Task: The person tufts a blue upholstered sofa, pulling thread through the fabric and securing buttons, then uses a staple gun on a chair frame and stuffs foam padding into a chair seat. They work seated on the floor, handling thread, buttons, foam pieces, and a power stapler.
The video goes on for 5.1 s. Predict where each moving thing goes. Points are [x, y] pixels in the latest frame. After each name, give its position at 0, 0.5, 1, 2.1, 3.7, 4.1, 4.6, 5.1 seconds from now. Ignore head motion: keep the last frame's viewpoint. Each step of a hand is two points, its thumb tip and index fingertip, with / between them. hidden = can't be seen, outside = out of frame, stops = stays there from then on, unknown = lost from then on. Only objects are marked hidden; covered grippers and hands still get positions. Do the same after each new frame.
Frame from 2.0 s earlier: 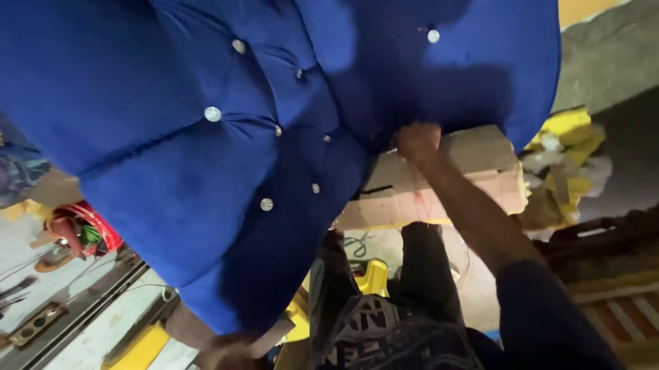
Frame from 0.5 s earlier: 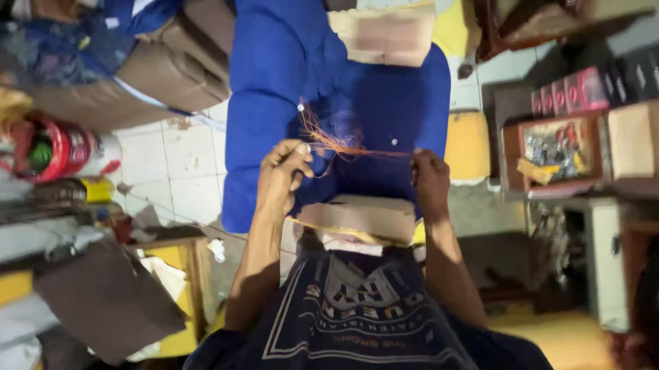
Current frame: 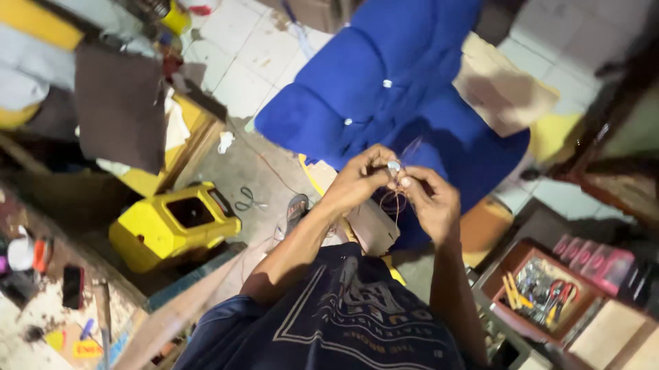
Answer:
bundle of orange thread: [395, 189] [275, 161] [143, 95] hidden hidden [291, 228] stops
shiny silver upholstery button: [393, 166] [238, 116] [108, 74] hidden hidden [304, 297] [305, 277] [304, 269]
left hand: [388, 175]/[393, 165] [266, 144]/[268, 142] [108, 75]/[114, 78] [324, 163]/[327, 163] unknown
right hand: [403, 182]/[403, 170] [298, 185]/[301, 184] [308, 191]/[310, 192] [290, 288]/[284, 287] [281, 280]/[281, 292] [286, 286]/[286, 289] [301, 277]/[302, 282] [302, 272]/[298, 276]

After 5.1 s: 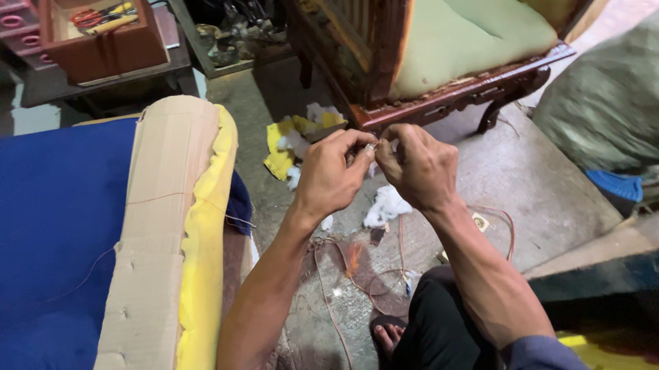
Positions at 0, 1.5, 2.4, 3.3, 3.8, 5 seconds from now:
bundle of orange thread: [353, 259] [348, 265] [348, 256] [374, 227] [354, 264] [362, 281]
shiny silver upholstery button: [371, 148] [354, 117] [361, 135] [376, 132] [381, 134] [383, 114]
left hand: [371, 151]/[371, 138] [347, 118]/[354, 114] [349, 132]/[347, 107] [367, 128]/[360, 110] [372, 132]/[370, 110] [380, 116]/[377, 112]
right hand: [378, 141]/[389, 135] [373, 142]/[376, 141] [358, 145]/[357, 117] [388, 137]/[388, 108] [380, 142]/[377, 116] [424, 129]/[423, 126]

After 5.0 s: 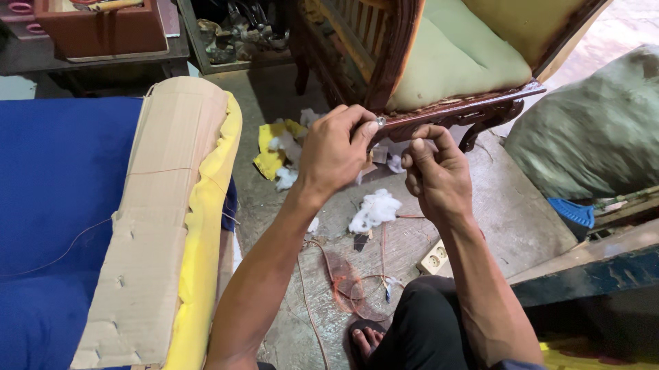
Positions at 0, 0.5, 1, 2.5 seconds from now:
bundle of orange thread: [345, 289] [345, 289] [344, 286] [310, 167]
right hand: [417, 141]/[416, 137] [383, 237]/[378, 233] [342, 268]/[341, 265] [389, 153]/[379, 123]

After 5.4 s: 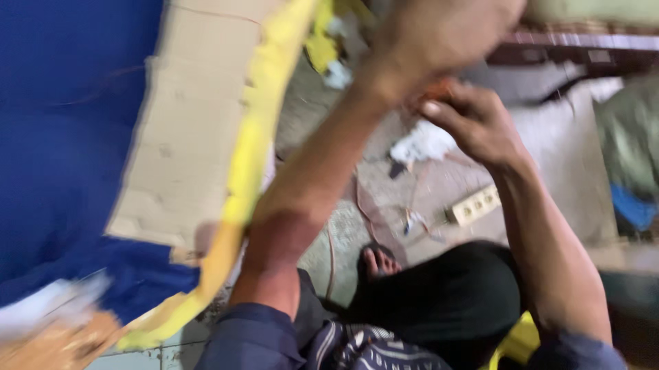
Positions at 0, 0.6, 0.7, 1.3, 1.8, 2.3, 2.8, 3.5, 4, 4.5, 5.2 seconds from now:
bundle of orange thread: [437, 90] outside [73, 65] [148, 68] stops
shiny silver upholstery button: hidden hidden hidden hidden hidden hidden [479, 1] outside outside [506, 2] [508, 14]
single strand of orange thread: hidden hidden hidden hidden [488, 40] [566, 32] outside [516, 14] [514, 15] [510, 26] [509, 30]
left hand: outside/[501, 7] outside outside outside outside/[450, 9] [470, 23]/[483, 25] [492, 2]/outside outside outside outside [504, 11]/outside
right hand: [434, 108]/[425, 90] outside outside [365, 96]/[359, 87] [514, 77]/[505, 80] outside [542, 36]/[561, 9] [520, 35]/[518, 26] [524, 33]/[516, 32] [521, 39]/[513, 40] [514, 38]/[507, 40]

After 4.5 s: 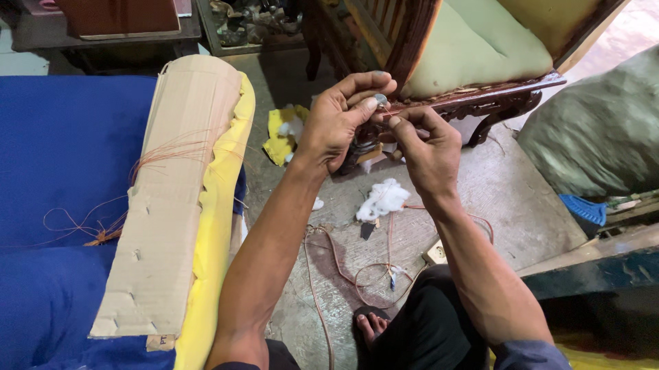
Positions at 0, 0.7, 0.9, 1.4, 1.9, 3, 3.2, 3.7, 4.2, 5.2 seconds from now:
shiny silver upholstery button: [380, 100] [384, 106] [383, 103] [384, 102] [385, 100] [386, 102] [387, 101] [388, 107] [390, 114] [359, 105]
single strand of orange thread: [386, 113] [388, 115] [388, 113] [389, 114] [391, 113] [391, 114] [392, 114] [392, 116] [389, 120] [373, 117]
left hand: [375, 99]/[385, 79] [381, 105]/[383, 78] [380, 102]/[380, 79] [382, 103]/[382, 75] [380, 100]/[379, 76] [381, 103]/[381, 81] [382, 102]/[382, 79] [383, 107]/[384, 86] [384, 112]/[382, 86] [356, 101]/[355, 81]
right hand: [396, 119]/[393, 121] [393, 119]/[390, 121] [395, 119]/[393, 121] [396, 121]/[393, 122] [400, 120]/[398, 124] [401, 119]/[398, 121] [402, 118]/[398, 121] [397, 120]/[392, 120] [388, 124]/[395, 106] [401, 129]/[394, 126]

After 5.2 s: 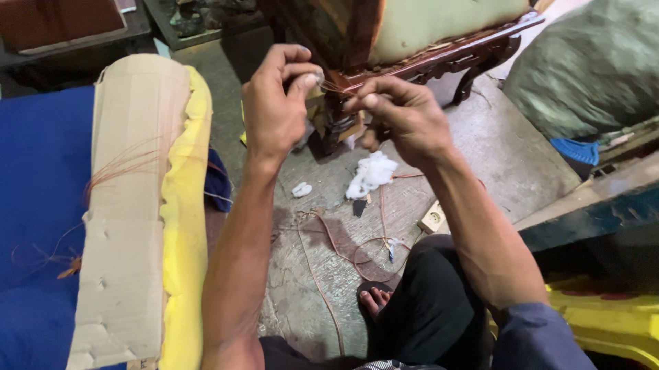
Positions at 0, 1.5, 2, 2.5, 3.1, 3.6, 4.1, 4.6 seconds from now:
shiny silver upholstery button: [318, 79] [346, 74] hidden hidden hidden hidden hidden hidden
single strand of orange thread: [336, 89] [357, 85] [376, 82] [359, 88] [364, 93] [361, 96] [361, 96] [370, 98]
left hand: [314, 75]/[309, 53] [343, 79]/[353, 75] [351, 90]/[354, 87] [352, 79]/[355, 75] [358, 96]/[360, 92] [353, 95]/[352, 91] [356, 91]/[351, 79] [365, 98]/[364, 101]
right hand: [367, 99]/[360, 97] [363, 99]/[361, 88] [393, 75]/[399, 73] [360, 102]/[361, 91] [372, 94]/[377, 80] [364, 100]/[368, 87] [366, 99]/[367, 89] [372, 97]/[374, 83]

